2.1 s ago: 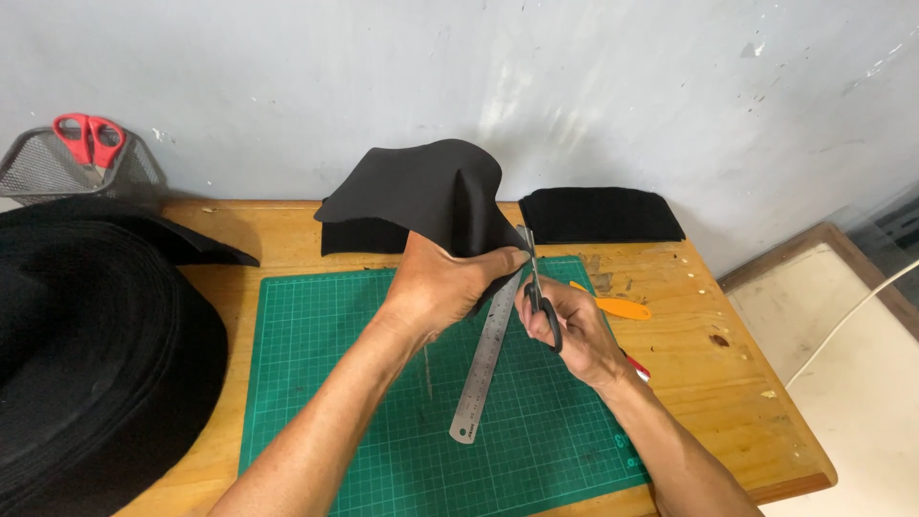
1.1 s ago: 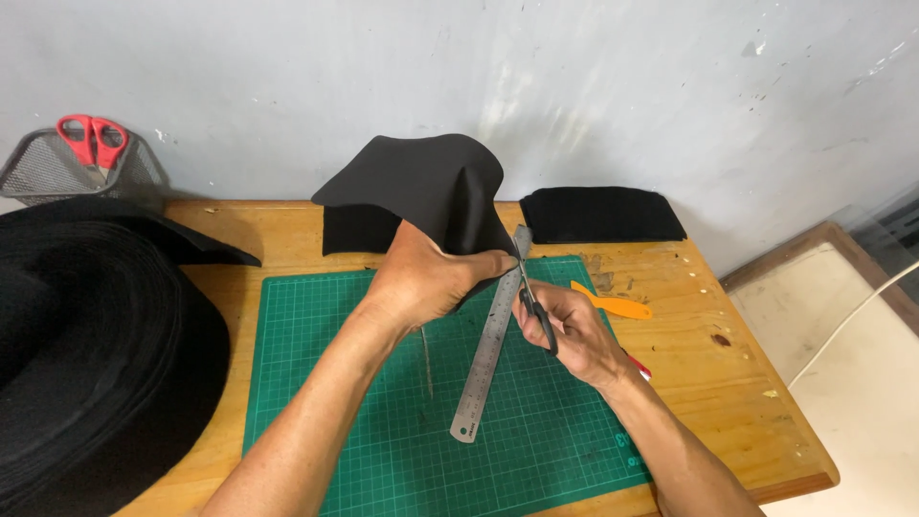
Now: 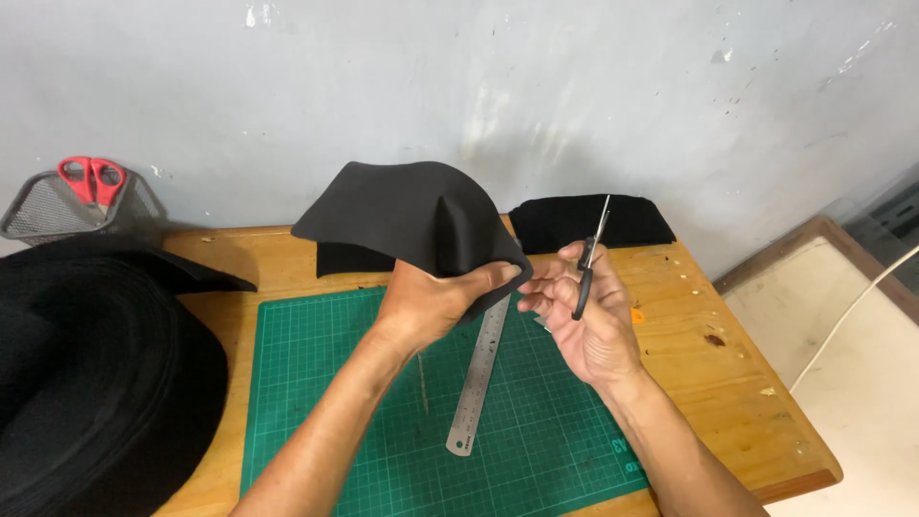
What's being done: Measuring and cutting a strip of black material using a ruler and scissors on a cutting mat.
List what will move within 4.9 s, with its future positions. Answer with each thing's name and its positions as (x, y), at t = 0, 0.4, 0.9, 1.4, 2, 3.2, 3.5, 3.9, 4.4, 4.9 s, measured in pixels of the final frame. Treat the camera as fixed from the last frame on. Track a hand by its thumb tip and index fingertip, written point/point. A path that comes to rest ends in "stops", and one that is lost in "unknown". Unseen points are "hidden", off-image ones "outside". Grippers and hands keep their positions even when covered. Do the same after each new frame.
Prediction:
black fabric strip with rounded corners: (409, 213) (465, 235) (442, 225) (354, 172) (361, 167) (471, 196) (466, 197) (464, 196) (472, 192) (476, 192)
black-handled scissors: (590, 258) (583, 256) (598, 239) (534, 316) (528, 333) (514, 321) stops
left hand: (518, 278)/(485, 234) (503, 243)/(487, 228) (410, 208)/(384, 205) (343, 163)/(307, 159) (329, 165)/(307, 163) (386, 195)/(377, 187) (380, 194)/(377, 188) (372, 189)/(372, 184) (368, 188)/(371, 182) (362, 191)/(369, 184)
right hand: (557, 285)/(563, 252) (553, 279)/(577, 257) (570, 259)/(595, 247) (531, 366)/(541, 317) (553, 376)/(554, 367) (573, 209)/(567, 206) (567, 212)/(564, 208) (565, 213)/(560, 211) (573, 209)/(568, 204) (582, 203)/(578, 197)

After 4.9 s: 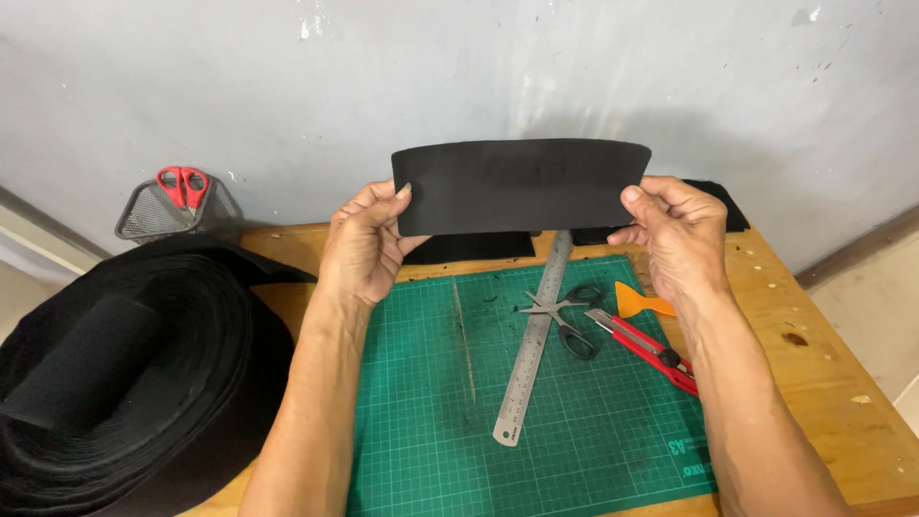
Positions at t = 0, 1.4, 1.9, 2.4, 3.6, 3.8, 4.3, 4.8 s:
black fabric strip with rounded corners: (520, 187) (492, 184) (400, 216) (306, 161) (350, 136) (368, 128) (388, 134) (381, 132)
black-handled scissors: (563, 314) (563, 314) (563, 314) (559, 311) (562, 247) (555, 252) (548, 263) (543, 255)
left hand: (407, 190)/(414, 183) (380, 178)/(387, 176) (511, 214)/(481, 199) (461, 179)/(417, 166) (482, 204)/(443, 165) (486, 213)/(454, 175) stops
right hand: (633, 193)/(629, 187) (609, 206)/(611, 197) (526, 251)/(523, 247) (571, 335)/(581, 304) (552, 277)/(558, 274) (552, 287)/(556, 283) (541, 287)/(548, 285) (535, 280)/(553, 285)

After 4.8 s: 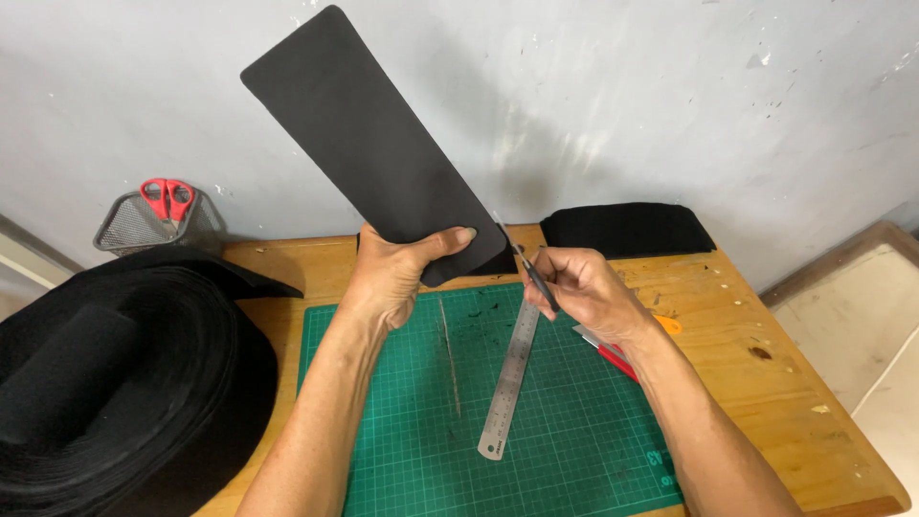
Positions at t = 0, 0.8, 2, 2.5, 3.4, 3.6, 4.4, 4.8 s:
black fabric strip with rounded corners: (376, 148) (410, 163) (433, 173) (435, 179) (438, 225) stops
left hand: (476, 225)/(446, 196) (495, 256)/(464, 214) (513, 279)/(486, 226) (516, 280)/(487, 227) (417, 187)/(415, 189) stops
right hand: (521, 292)/(538, 297) (518, 293)/(533, 296) (514, 282)/(527, 293) (512, 276)/(529, 289) (514, 286)/(535, 240) (514, 287)/(533, 242) stops

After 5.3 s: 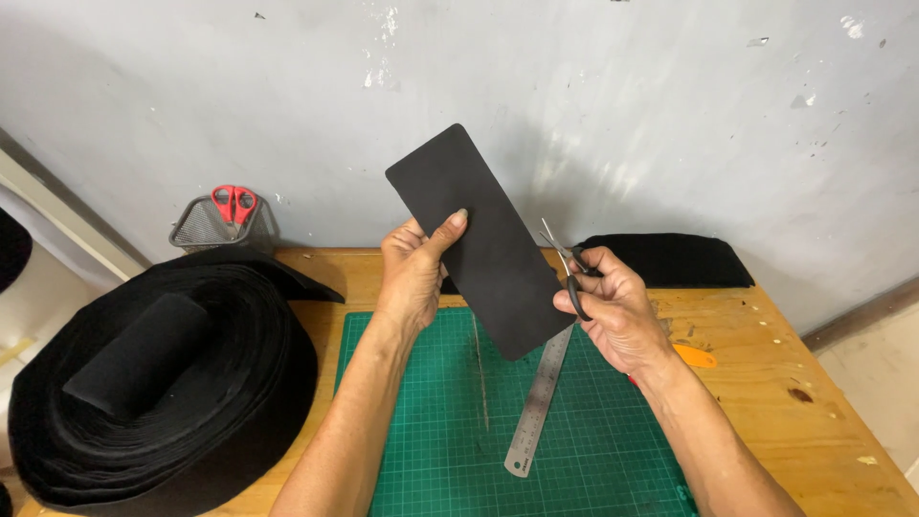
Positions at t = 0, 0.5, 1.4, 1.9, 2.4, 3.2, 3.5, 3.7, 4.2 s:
black fabric strip with rounded corners: (481, 241) (453, 214) (455, 211) (456, 206) (477, 223) (475, 230) stops
black-handled scissors: (570, 273) (604, 254) (637, 240) (569, 278) (554, 284) stops
left hand: (469, 207)/(466, 205) (430, 193)/(427, 196) (509, 227)/(490, 207) (495, 220)/(480, 207) (515, 234)/(504, 224) (536, 251)/(512, 230) stops
right hand: (556, 296)/(574, 267) (580, 264)/(589, 255) (613, 246)/(622, 243) (553, 289)/(552, 305) (540, 300)/(539, 320) (545, 298)/(545, 323) stops

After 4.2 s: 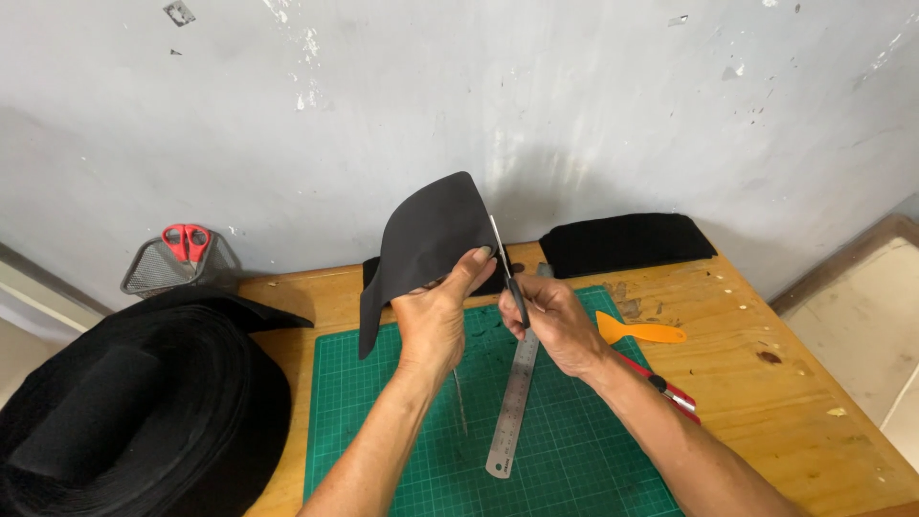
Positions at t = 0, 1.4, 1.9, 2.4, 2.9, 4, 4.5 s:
black fabric strip with rounded corners: (425, 243) (448, 248) (462, 255) (458, 259) (506, 334) (482, 297) (489, 307)
black-handled scissors: (510, 279) (525, 271) (556, 245) (572, 240) (584, 233) (542, 257) (536, 260)
left hand: (486, 257)/(459, 228) (515, 271)/(491, 240) (522, 276)/(506, 247) (520, 291)/(460, 205) (507, 322)/(492, 264) (493, 251)/(481, 248) (500, 260)/(487, 257)
right hand: (496, 294)/(506, 321) (509, 280)/(516, 305) (533, 258)/(535, 275) (546, 256)/(555, 249) (557, 250)/(567, 245) (512, 261)/(519, 288) (522, 274)/(521, 294)

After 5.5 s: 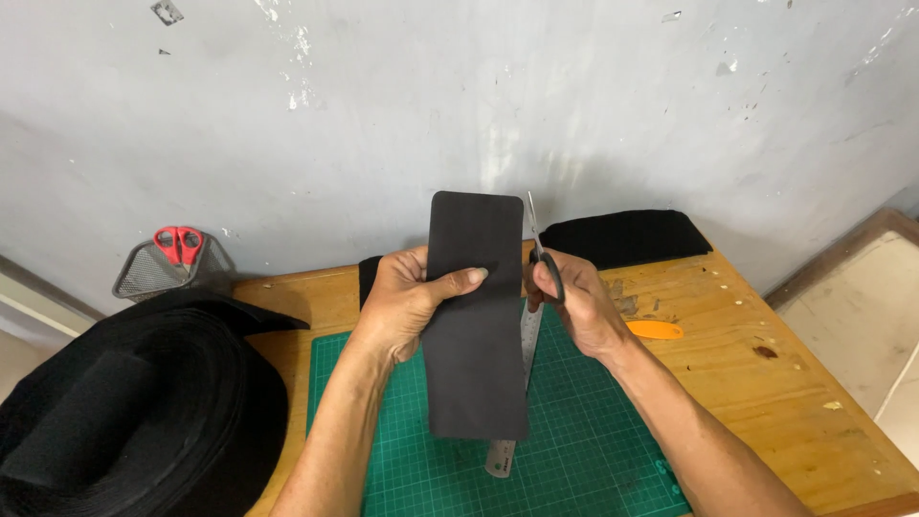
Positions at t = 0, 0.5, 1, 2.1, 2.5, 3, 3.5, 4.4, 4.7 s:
black fabric strip with rounded corners: (475, 313) (473, 317) (478, 327) (477, 361) (479, 357) (476, 358) (471, 363) (449, 352) (452, 312)
black-handled scissors: (541, 254) (538, 253) (582, 230) (505, 290) (504, 290) (503, 291) (501, 292) (503, 288) (529, 337)
left hand: (490, 272)/(476, 266) (490, 278)/(477, 268) (499, 294)/(488, 271) (466, 260)/(459, 240) (470, 262)/(463, 240) (467, 260)/(460, 238) (466, 263)/(459, 239) (442, 258)/(435, 237) (438, 241)/(428, 227)
right hand: (533, 261)/(537, 292) (521, 263)/(531, 291) (545, 236)/(549, 242) (491, 303)/(501, 327) (492, 304)/(494, 327) (491, 306)/(506, 328) (494, 304)/(505, 334) (489, 307)/(514, 329) (526, 347)/(519, 344)

